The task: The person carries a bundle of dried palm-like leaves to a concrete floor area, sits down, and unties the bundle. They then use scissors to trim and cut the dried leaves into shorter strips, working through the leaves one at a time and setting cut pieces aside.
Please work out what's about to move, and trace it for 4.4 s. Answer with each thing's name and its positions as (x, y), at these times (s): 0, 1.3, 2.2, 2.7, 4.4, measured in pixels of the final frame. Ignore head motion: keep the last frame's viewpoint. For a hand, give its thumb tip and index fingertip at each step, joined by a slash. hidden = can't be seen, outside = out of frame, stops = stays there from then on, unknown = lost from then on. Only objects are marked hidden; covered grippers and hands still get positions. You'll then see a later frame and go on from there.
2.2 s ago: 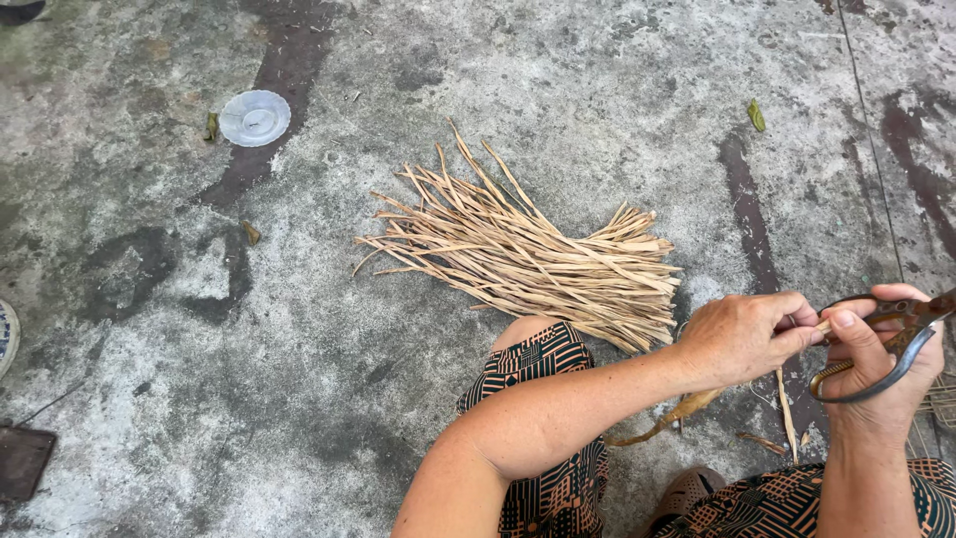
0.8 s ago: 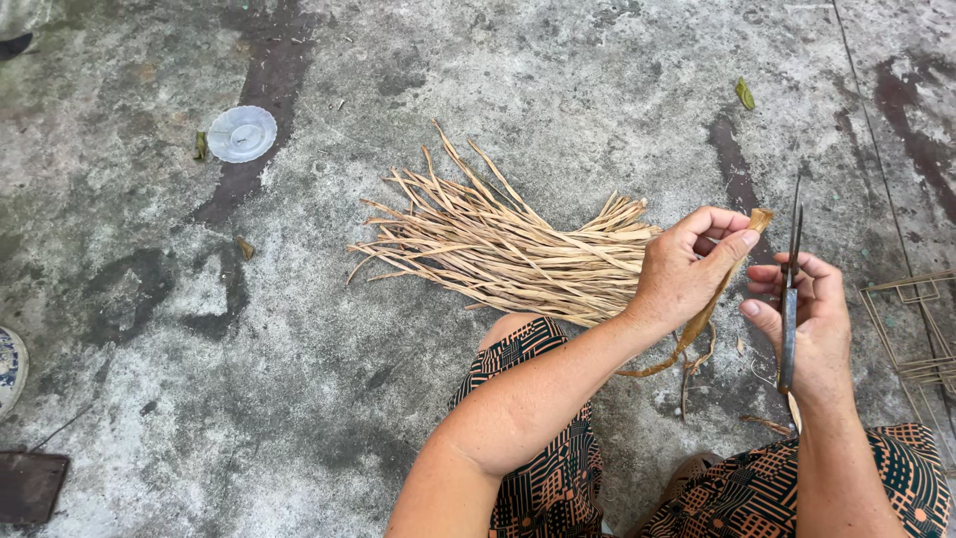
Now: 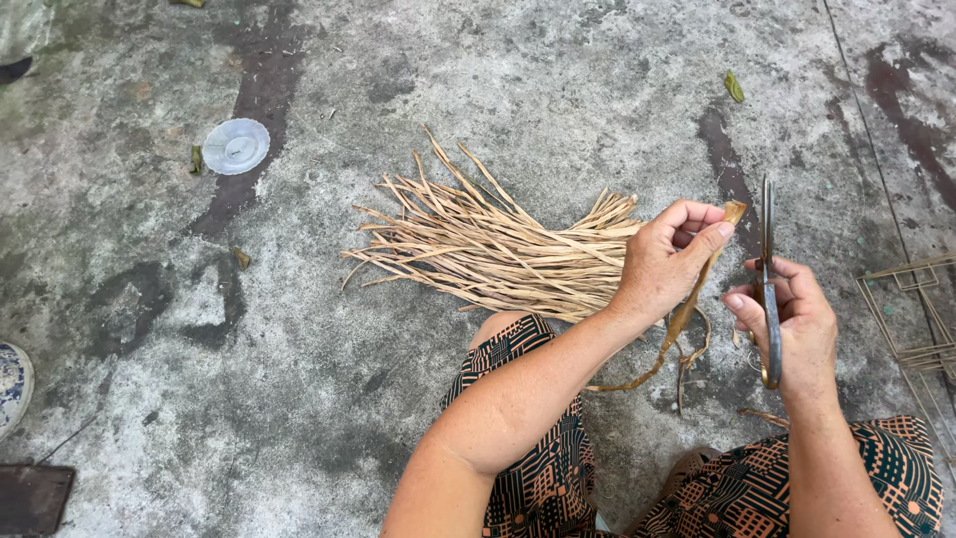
large metal scissors: (768, 276) (781, 323) (868, 341) hidden hidden
dried leaf strip: (684, 311) (744, 353) (784, 365) outside outside
left hand: (726, 230)/(721, 221) (776, 295)/(772, 291) (820, 316)/(825, 283) (753, 383)/(764, 358) (736, 318)/(737, 302)
right hand: (730, 297)/(755, 266) (730, 353)/(786, 312) (804, 348)/(835, 325) outside outside

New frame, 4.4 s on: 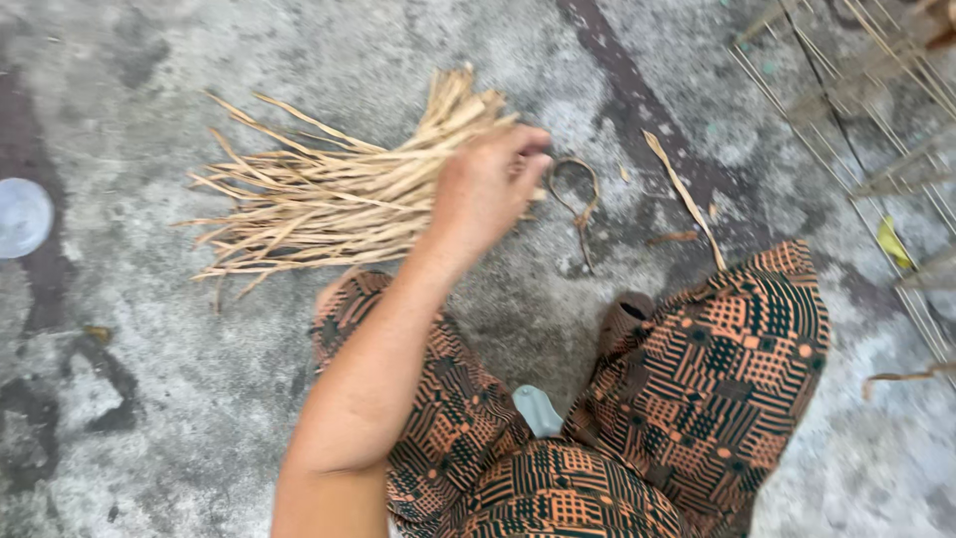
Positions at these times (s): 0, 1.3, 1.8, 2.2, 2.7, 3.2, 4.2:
large metal scissors: hidden (629, 152) (632, 148) (622, 126) (670, 23) (734, 60) (715, 86)
dried leaf strip: (919, 374) (639, 116) stops
dried leaf strip: hidden hidden hidden (426, 164) (518, 106) (586, 168) (610, 192)
left hand: (547, 162)/(544, 142) (484, 210)/(485, 195) (469, 220)/(466, 215) (453, 151)/(447, 153) (532, 56)/(539, 51) (593, 148)/(602, 131) (602, 145)/(602, 132)
right hand: (893, 153)/(905, 129) (618, 192)/(632, 149) (619, 187)/(630, 144) (610, 167)/(620, 124) (614, 93)/(628, 37) (638, 126)/(675, 51) (624, 145)/(664, 73)

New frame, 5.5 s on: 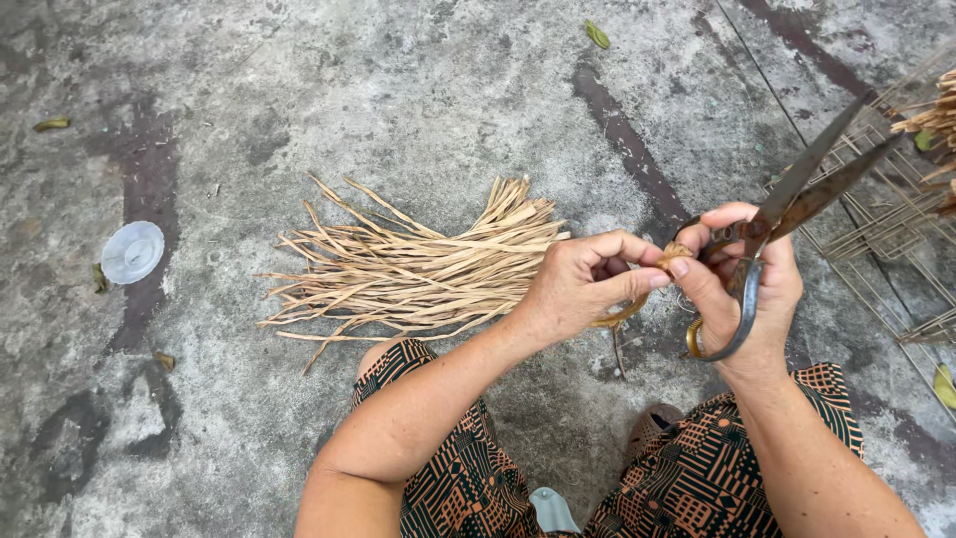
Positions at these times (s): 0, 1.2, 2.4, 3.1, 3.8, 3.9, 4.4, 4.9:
large metal scissors: (756, 233) (744, 224) (635, 244) (627, 250) (638, 247) (644, 241) (649, 233) (714, 211)
dried leaf strip: (639, 296) (634, 306) (600, 272) (601, 271) (601, 271) (601, 266) (606, 257) (652, 246)
left hand: (659, 278)/(658, 265) (660, 277)/(660, 268) (596, 217)/(598, 211) (596, 221)/(598, 216) (598, 221)/(599, 221) (604, 218)/(601, 217) (602, 213)/(606, 209) (636, 273)/(637, 248)
right hand: (673, 259)/(711, 218) (666, 249)/(704, 213) (598, 285)/(631, 223) (591, 294)/(619, 242) (600, 277)/(619, 239) (607, 269)/(624, 229) (614, 269)/(622, 233) (663, 242)/(679, 205)

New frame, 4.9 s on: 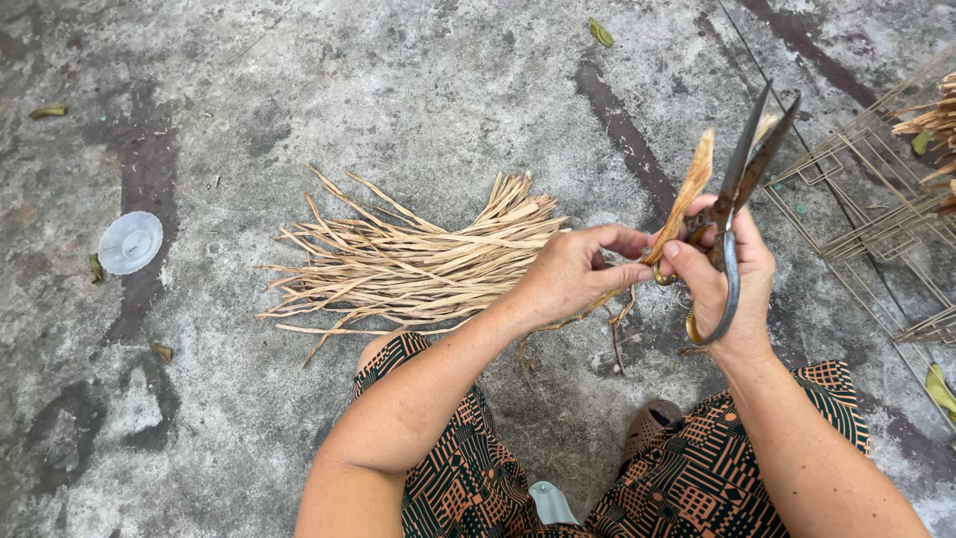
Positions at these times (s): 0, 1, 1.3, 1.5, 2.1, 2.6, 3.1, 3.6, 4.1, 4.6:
large metal scissors: (723, 212) (859, 189) (916, 202) (929, 238) outside outside (785, 280) (735, 268) (752, 261) (757, 196)
dried leaf strip: (660, 247) (720, 236) (729, 232) (750, 229) (836, 282) outside (741, 303) stops
pair of dried leaf strips: hidden hidden hidden hidden hidden hidden hidden hidden (517, 283) (601, 243)
left hand: (644, 272)/(645, 248) (617, 273)/(619, 264) (597, 264)/(599, 262) (589, 256)/(590, 255) (585, 263)/(589, 246) (553, 259)/(554, 244) (489, 251)/(483, 248) (523, 304)/(520, 291) (524, 291)/(515, 286) (610, 247)/(614, 243)
right hand: (672, 243)/(688, 206) (769, 220)/(802, 194) (823, 223)/(866, 190) (877, 219)/(922, 194) outside outside (741, 290)/(754, 278) (715, 299)/(728, 264) (726, 292)/(741, 258) (689, 235)/(716, 193)

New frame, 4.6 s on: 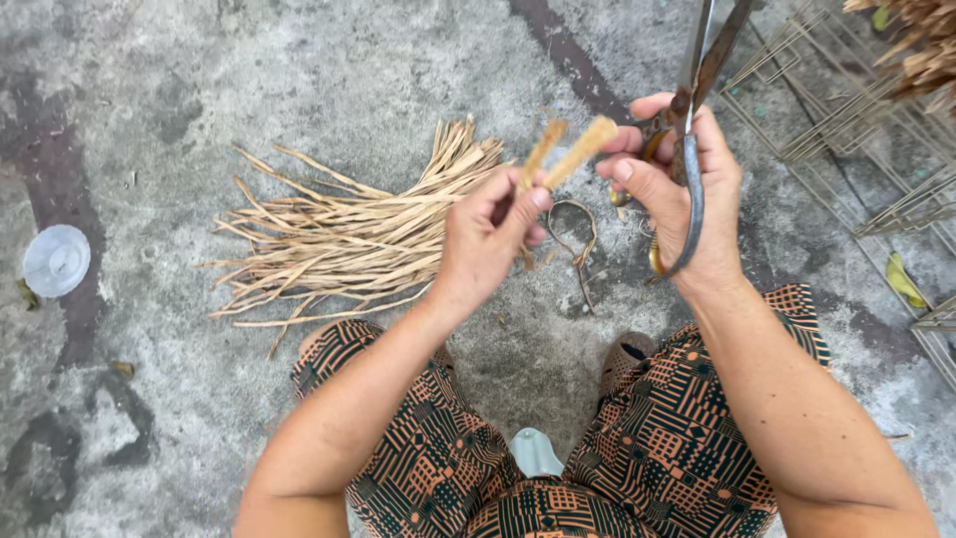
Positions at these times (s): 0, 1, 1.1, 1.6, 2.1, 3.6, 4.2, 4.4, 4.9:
large metal scissors: (683, 111) (632, 112) (630, 110) (630, 114) (645, 121) (563, 185) (569, 176) (572, 177) (584, 167)
pair of dried leaf strips: (530, 187) (526, 210) (523, 206) (546, 212) (550, 228) (522, 223) (524, 221) (521, 217) (549, 174)
left hand: (538, 191)/(545, 185) (554, 177)/(550, 158) (556, 180)/(550, 160) (552, 186)/(560, 182) (569, 197)/(573, 191) (529, 169)/(530, 163) (537, 169)/(539, 166) (524, 160)/(532, 155) (551, 169)/(567, 135)
right hand: (617, 166)/(641, 112) (579, 160)/(592, 109) (578, 158)/(593, 106) (578, 170)/(591, 113) (588, 178)/(603, 120) (529, 232)/(557, 182) (540, 222)/(553, 191) (539, 217)/(552, 179) (547, 201)/(563, 170)

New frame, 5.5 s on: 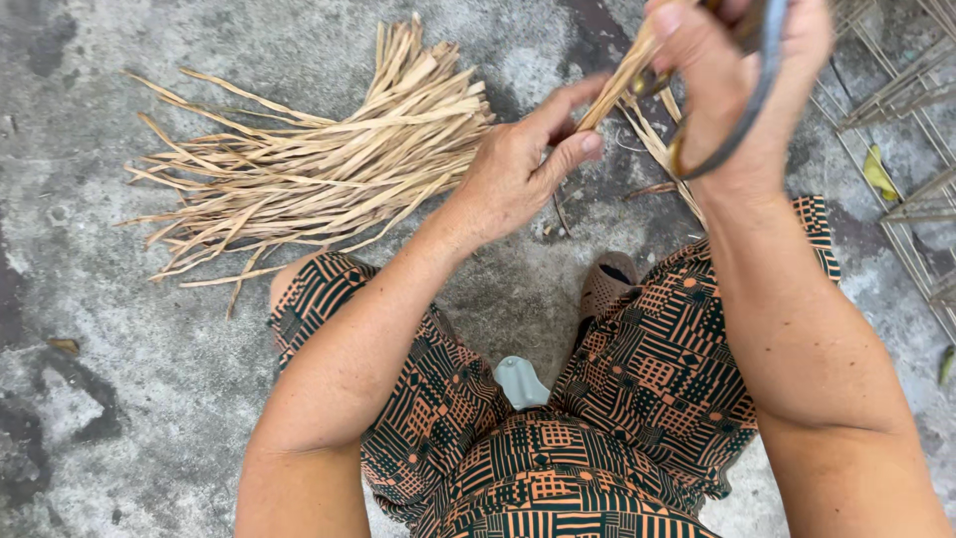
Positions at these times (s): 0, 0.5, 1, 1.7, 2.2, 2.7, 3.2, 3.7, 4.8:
large metal scissors: (739, 45) outside (838, 150) (615, 73) (637, 72) (704, 13) outside outside outside
pair of dried leaf strips: (605, 102) (918, 161) (708, 168) (708, 168) (708, 168) (708, 168) (708, 168) hidden hidden
pair of wide dried leaf strips: hidden hidden hidden hidden (445, 162) (510, 9) (575, 94) (564, 124) (563, 99)
left hand: (591, 143)/(592, 83) (546, 156)/(550, 109) (475, 126)/(472, 99) (455, 179)/(455, 166) (452, 169)/(450, 159) (525, 16)/(535, 21) (581, 100)/(607, 98) (559, 106)/(598, 114) (574, 109)/(592, 82)
right hand: (666, 10)/(705, 7) (909, 119)/(911, 116) unknown

